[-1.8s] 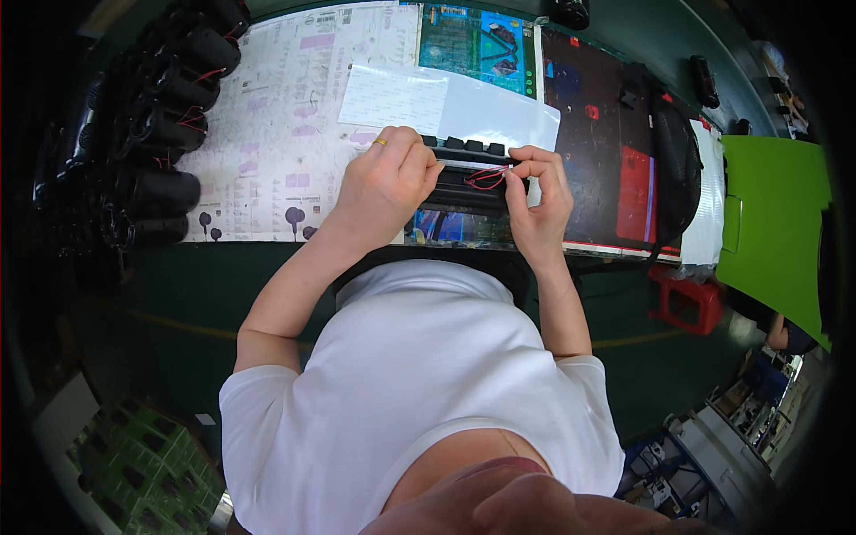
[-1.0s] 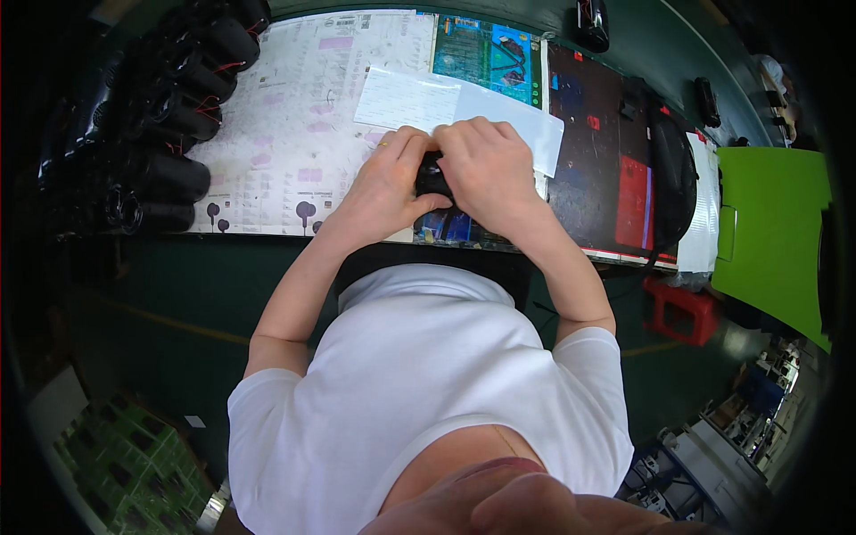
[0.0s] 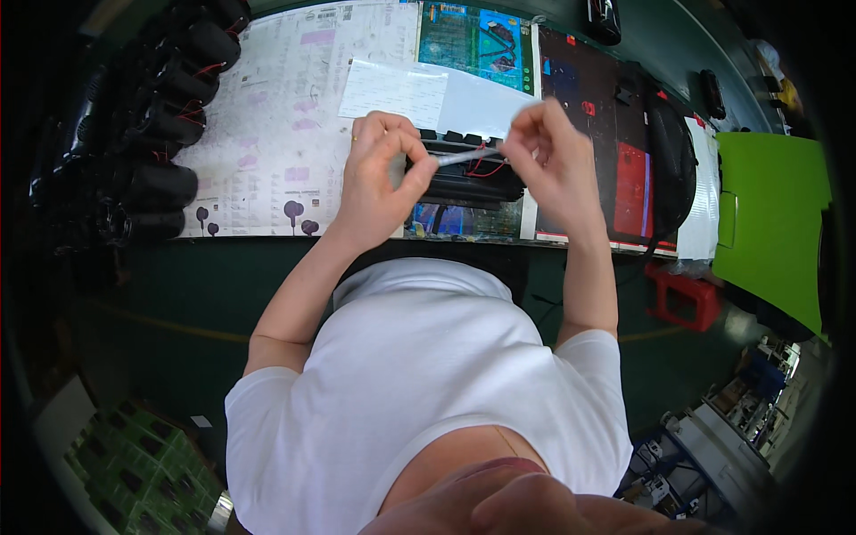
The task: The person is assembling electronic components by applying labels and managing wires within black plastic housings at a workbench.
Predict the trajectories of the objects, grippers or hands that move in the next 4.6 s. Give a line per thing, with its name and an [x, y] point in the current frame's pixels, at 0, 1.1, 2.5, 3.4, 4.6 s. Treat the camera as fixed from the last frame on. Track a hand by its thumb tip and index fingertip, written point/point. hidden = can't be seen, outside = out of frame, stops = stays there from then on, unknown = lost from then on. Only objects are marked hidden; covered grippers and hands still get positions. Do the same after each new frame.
black plastic housing with red wires: [464, 173] [471, 170] [586, 8] stops
black plastic housing with red wires: hidden hidden [236, 41] [468, 175] [467, 171]
thin white adhesive strip: [469, 156] [473, 183] hidden hidden hidden
left hand: [424, 162]/[414, 159] [434, 189]/[430, 177] [246, 39]/[243, 19] [412, 179]/[400, 152] [425, 99]/[428, 74]
right hand: [505, 139]/[519, 128] [513, 201]/[516, 190] [484, 60]/[497, 33] [514, 204]/[505, 155] [454, 78]/[455, 68]

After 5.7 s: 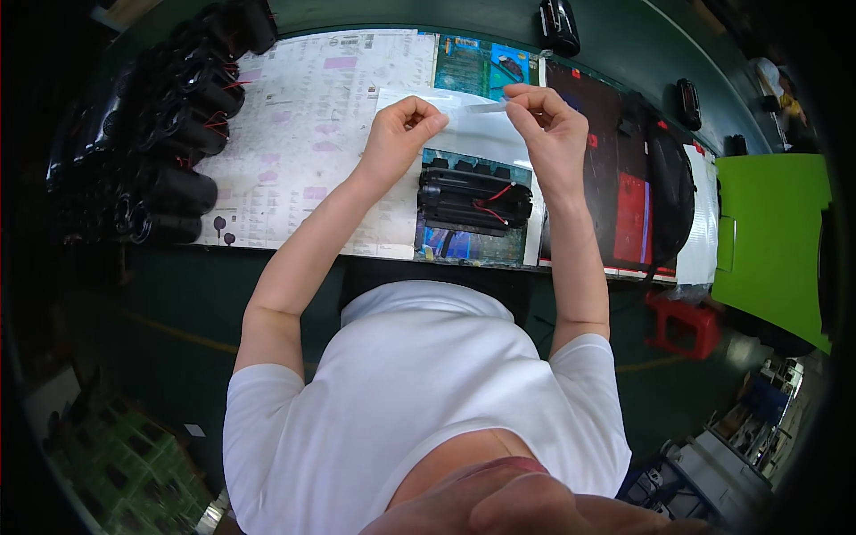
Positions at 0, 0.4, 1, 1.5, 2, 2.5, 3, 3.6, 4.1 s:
thin white adhesive strip: [479, 110] [481, 176] [478, 189] [473, 183] [466, 180] [478, 183] [465, 209] [477, 209] [484, 210]
left hand: [447, 120]/[440, 124] [441, 177]/[432, 173] [439, 190]/[436, 189] [439, 200]/[432, 167] [446, 211]/[441, 166] [444, 181]/[439, 177] [429, 205]/[420, 203] [444, 206]/[434, 204] [442, 213]/[430, 202]
right hand: [510, 106]/[509, 104] [514, 183]/[513, 181] [513, 197]/[517, 195] [514, 191]/[532, 182] [478, 183]/[483, 150] [507, 180]/[506, 166] [499, 213]/[506, 205] [510, 213]/[515, 211] [523, 229]/[525, 214]

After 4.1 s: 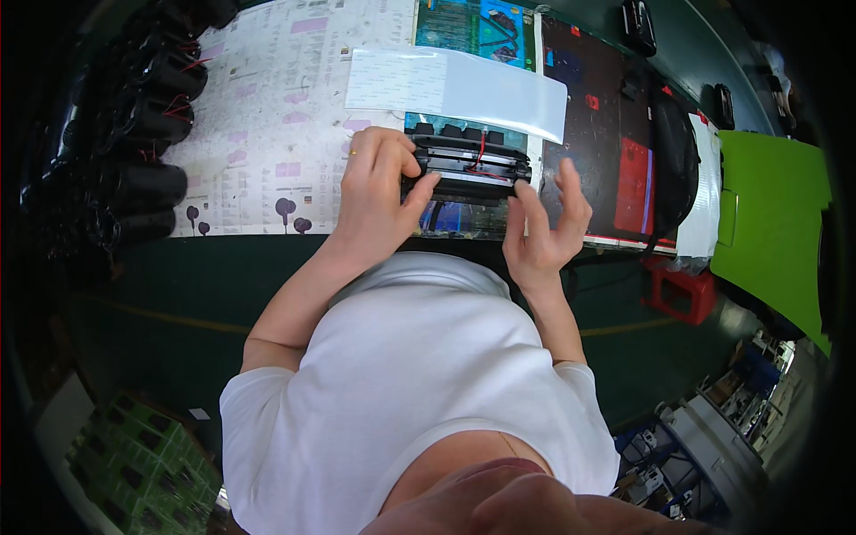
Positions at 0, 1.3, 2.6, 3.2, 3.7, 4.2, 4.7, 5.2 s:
black plastic housing with red wires: [468, 166] outside outside stops
black plastic housing with red wires: hidden [173, 1] [463, 167] stops
thin white adhesive strip: hidden hidden hidden hidden hidden [471, 58] [467, 76] [468, 149]
left hand: [429, 182]/[415, 171] outside [396, 98]/[388, 91] [425, 87]/[418, 71] [421, 83]/[426, 64] [423, 73]/[411, 66] [431, 80]/[425, 88] [428, 155]/[417, 155]
right hand: [520, 198]/[522, 183] [539, 7]/outside [511, 122]/[500, 97] [453, 65]/[450, 53] [446, 52]/[446, 48] [512, 48]/[512, 43] [501, 70]/[498, 70] [507, 158]/[510, 155]

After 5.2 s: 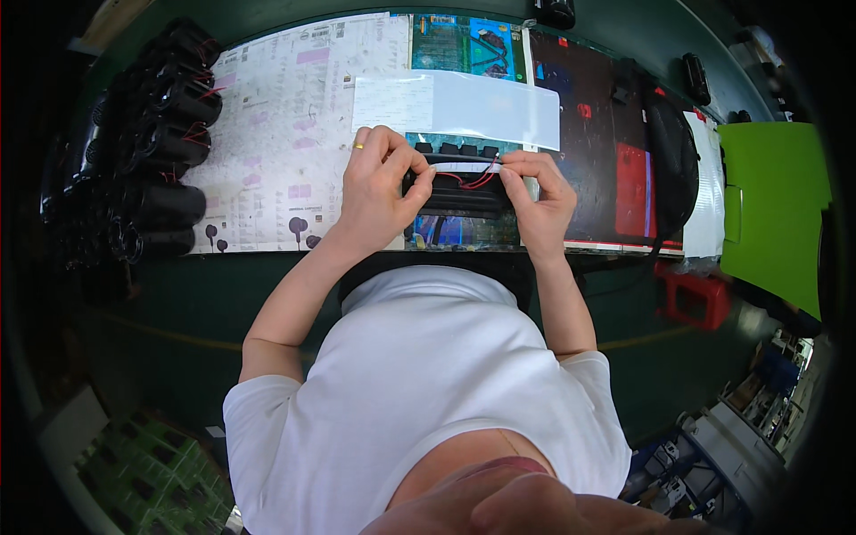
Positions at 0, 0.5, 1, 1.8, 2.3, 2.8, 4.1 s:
thin white adhesive strip: [465, 167] [466, 172] [467, 169] [442, 167] [466, 169] [464, 187] hidden
left hand: [428, 175]/[417, 175] [424, 178]/[416, 178] [429, 171]/[422, 172] [428, 197]/[424, 155] [427, 168]/[418, 166] [420, 188]/[409, 188] [448, 209]/[450, 195]
right hand: [503, 173]/[506, 170] [502, 178]/[507, 174] [501, 176]/[511, 172] [446, 176]/[447, 147] [501, 162]/[500, 151] [502, 177]/[505, 167] [466, 207]/[468, 194]

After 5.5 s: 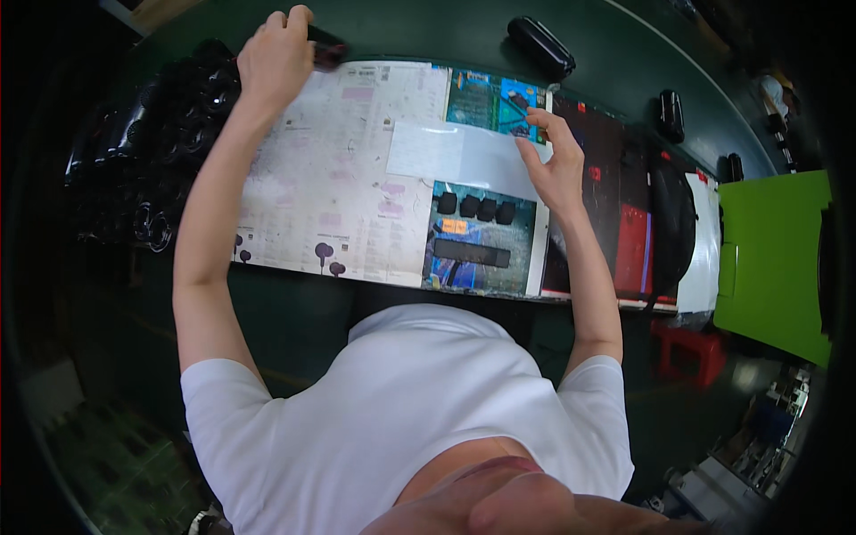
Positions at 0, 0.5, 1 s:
black plastic housing with red wires: [310, 47] [482, 236] [481, 235]
left hand: [303, 46]/[303, 22] [456, 229]/[442, 205] [437, 165]/[438, 145]
right hand: [518, 143]/[530, 120] [506, 261]/[512, 208] [472, 149]/[470, 130]

